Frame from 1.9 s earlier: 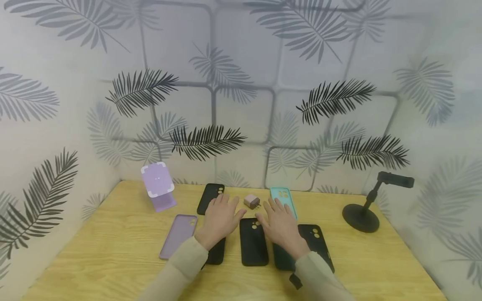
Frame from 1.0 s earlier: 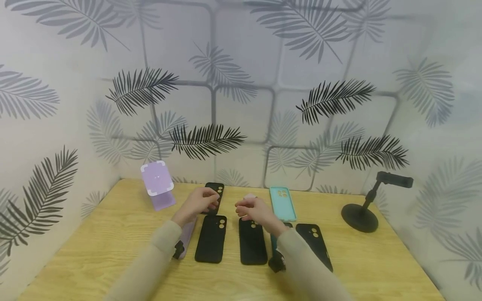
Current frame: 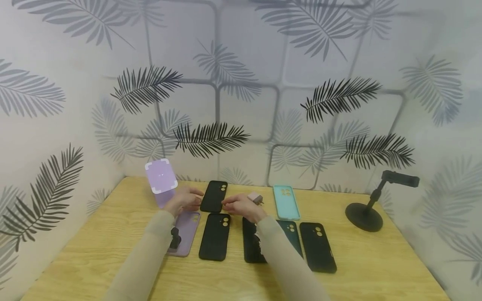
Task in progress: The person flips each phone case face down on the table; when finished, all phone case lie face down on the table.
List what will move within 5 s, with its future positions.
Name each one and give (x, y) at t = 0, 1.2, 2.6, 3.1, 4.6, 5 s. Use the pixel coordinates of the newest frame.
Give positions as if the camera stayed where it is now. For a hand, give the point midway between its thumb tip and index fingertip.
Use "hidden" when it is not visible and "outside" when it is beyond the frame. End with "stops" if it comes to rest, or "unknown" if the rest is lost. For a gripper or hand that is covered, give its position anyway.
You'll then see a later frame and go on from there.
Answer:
left hand: (206, 195) (221, 190) (211, 192) (206, 191) (179, 217) (182, 210)
right hand: (226, 199) (223, 189) (226, 198) (228, 197) (198, 227) (194, 227)

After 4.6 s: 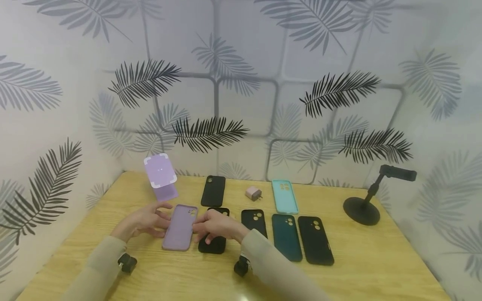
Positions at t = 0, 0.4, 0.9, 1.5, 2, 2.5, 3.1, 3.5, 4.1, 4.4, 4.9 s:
left hand: (178, 211) (181, 205) (186, 201) (191, 205) (192, 213) (187, 215) (182, 214) (181, 214) (194, 205) (203, 208) (209, 211)
right hand: (197, 221) (193, 221) (189, 215) (188, 216) (198, 212) (199, 217) (197, 223) (198, 220) (212, 214) (221, 216) (229, 220)

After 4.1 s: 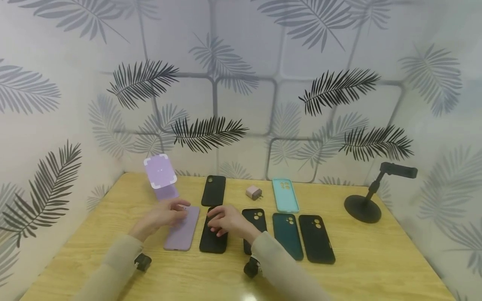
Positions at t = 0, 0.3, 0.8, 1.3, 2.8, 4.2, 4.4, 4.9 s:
left hand: (194, 205) (203, 208) (210, 211) (210, 203) (219, 208) (213, 208) (216, 204) (232, 207)
right hand: (212, 214) (221, 216) (229, 220) (226, 219) (226, 209) (232, 219) (238, 215) (259, 211)

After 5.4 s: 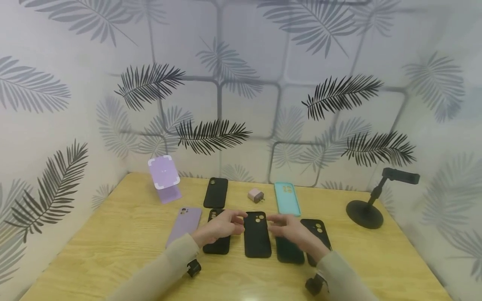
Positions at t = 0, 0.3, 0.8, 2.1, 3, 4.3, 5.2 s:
left hand: (247, 216) (248, 217) (246, 210) (251, 215) (248, 216) (251, 209) (273, 197)
right hand: (267, 216) (264, 218) (258, 219) (255, 216) (263, 220) (270, 218) (293, 201)

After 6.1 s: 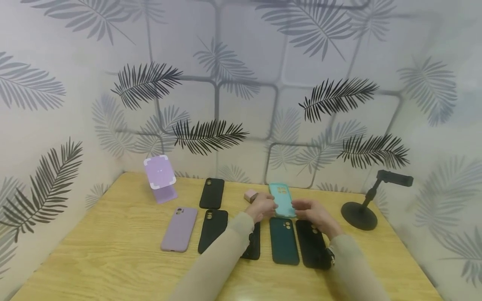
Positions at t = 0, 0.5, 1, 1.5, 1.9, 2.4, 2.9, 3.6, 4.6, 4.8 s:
left hand: (274, 198) (276, 194) (284, 192) (284, 197) (280, 199) (279, 200) (278, 197) (272, 210) (269, 213) (268, 212)
right hand: (290, 202) (286, 199) (284, 191) (291, 190) (295, 197) (297, 203) (296, 200) (291, 217) (285, 222) (281, 221)

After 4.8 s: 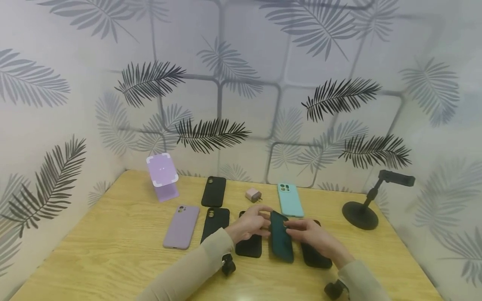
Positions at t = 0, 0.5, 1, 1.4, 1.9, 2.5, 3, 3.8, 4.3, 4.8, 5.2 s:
left hand: (270, 211) (268, 211) (273, 209) (275, 209) (276, 213) (275, 214) (274, 215) (275, 214) (289, 216) (300, 225) (301, 226)
right hand: (282, 220) (278, 220) (275, 217) (275, 214) (282, 213) (287, 224) (287, 226) (292, 225) (305, 219) (316, 223) (318, 230)

